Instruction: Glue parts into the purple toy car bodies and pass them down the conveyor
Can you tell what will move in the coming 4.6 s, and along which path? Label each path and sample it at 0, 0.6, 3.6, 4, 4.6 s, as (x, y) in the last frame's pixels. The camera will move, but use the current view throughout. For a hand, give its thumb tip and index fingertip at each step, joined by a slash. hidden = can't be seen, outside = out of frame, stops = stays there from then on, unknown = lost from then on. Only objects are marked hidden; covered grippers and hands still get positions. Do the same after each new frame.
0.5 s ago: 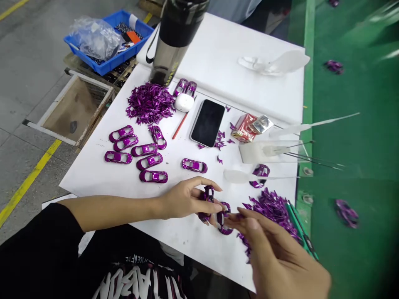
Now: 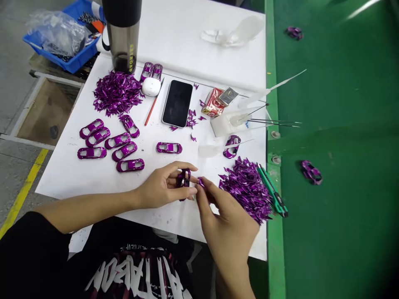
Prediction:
purple toy car body: (184, 180) (184, 177) (189, 184) (196, 186) (296, 188)
left hand: (197, 194)/(196, 172) (192, 190)/(195, 170) (193, 192)/(199, 177) (197, 192)/(204, 177) (200, 181)/(206, 184)
right hand: (199, 187)/(199, 179) (185, 184)/(191, 176) (296, 98)/(297, 90) (245, 183)/(239, 167) (289, 198)/(292, 198)

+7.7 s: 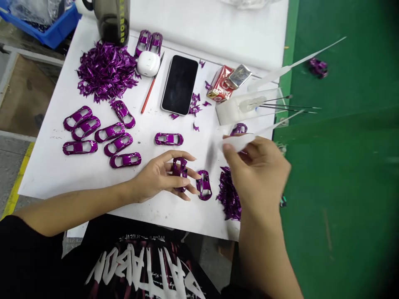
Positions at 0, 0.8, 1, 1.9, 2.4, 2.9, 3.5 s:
purple toy car body: (180, 174) (182, 177) (178, 174) (176, 173) (171, 182) (153, 250) (160, 225)
translucent glue bottle with long nozzle: (238, 143) (217, 143) stops
left hand: (195, 183)/(193, 161) (191, 163)/(195, 163) (189, 161)/(193, 160) (187, 161)/(189, 160) (182, 166)/(186, 162) (164, 276)/(165, 250) (171, 246)/(161, 239)
right hand: (223, 143)/(232, 138) (242, 170)/(245, 163) (204, 182)/(208, 174) (188, 174)/(178, 170) (169, 181)/(176, 165) (153, 253)/(151, 240) (160, 226)/(165, 212)

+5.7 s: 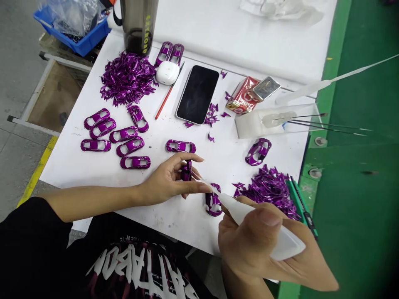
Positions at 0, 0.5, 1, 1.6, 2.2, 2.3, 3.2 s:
purple toy car body: (186, 172) (183, 169) (184, 178) (188, 178) (184, 181) (182, 180) (191, 179)
translucent glue bottle with long nozzle: (265, 230) (292, 177) hidden hidden hidden hidden (238, 160)
purple toy car body: (138, 118) (138, 118) (138, 118) (147, 119) (150, 123) stops
left hand: (215, 192)/(202, 162) (209, 184)/(201, 161) (206, 190)/(201, 169) (209, 197)/(207, 172) (204, 195)/(202, 173) (202, 192)/(200, 170) (201, 195)/(206, 172)
right hand: (243, 199)/(237, 225) (314, 167)/(306, 171) (171, 139)/(182, 146) (138, 114)/(142, 106) (146, 104)/(142, 104) (158, 109)/(156, 106) (196, 188)/(198, 178)

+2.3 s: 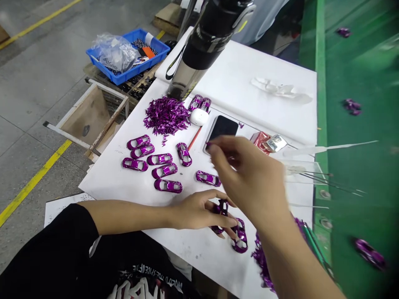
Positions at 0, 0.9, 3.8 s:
purple toy car body: (220, 214) (229, 215) (231, 226)
left hand: (248, 230)/(236, 208) (239, 232)/(240, 211) (251, 245)/(251, 231)
right hand: (211, 151)/(207, 147) (238, 225)/(237, 216) outside

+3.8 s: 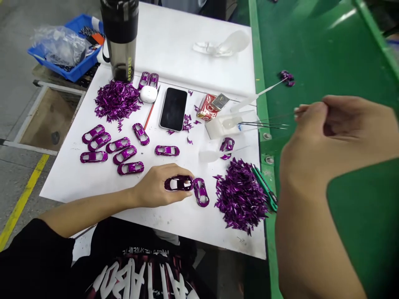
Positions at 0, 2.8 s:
purple toy car body: (179, 184) (237, 208)
left hand: (193, 194)/(194, 182) (227, 183)/(212, 159)
right hand: (314, 106)/(317, 97) (213, 198)/(247, 215)

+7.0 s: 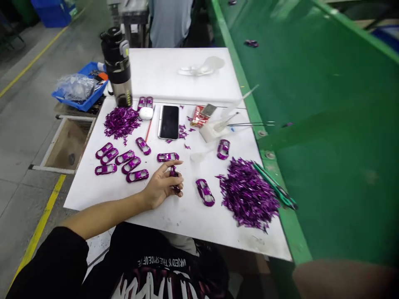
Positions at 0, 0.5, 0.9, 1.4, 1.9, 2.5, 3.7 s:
purple toy car body: (175, 179) (173, 178) (176, 178) (179, 180) (176, 175) (173, 173) (165, 239)
left hand: (183, 179)/(179, 163) (184, 178)/(179, 162) (184, 180)/(179, 164) (192, 181)/(183, 165) (178, 162)/(180, 163) (177, 163)/(179, 165) (177, 262)/(170, 253)

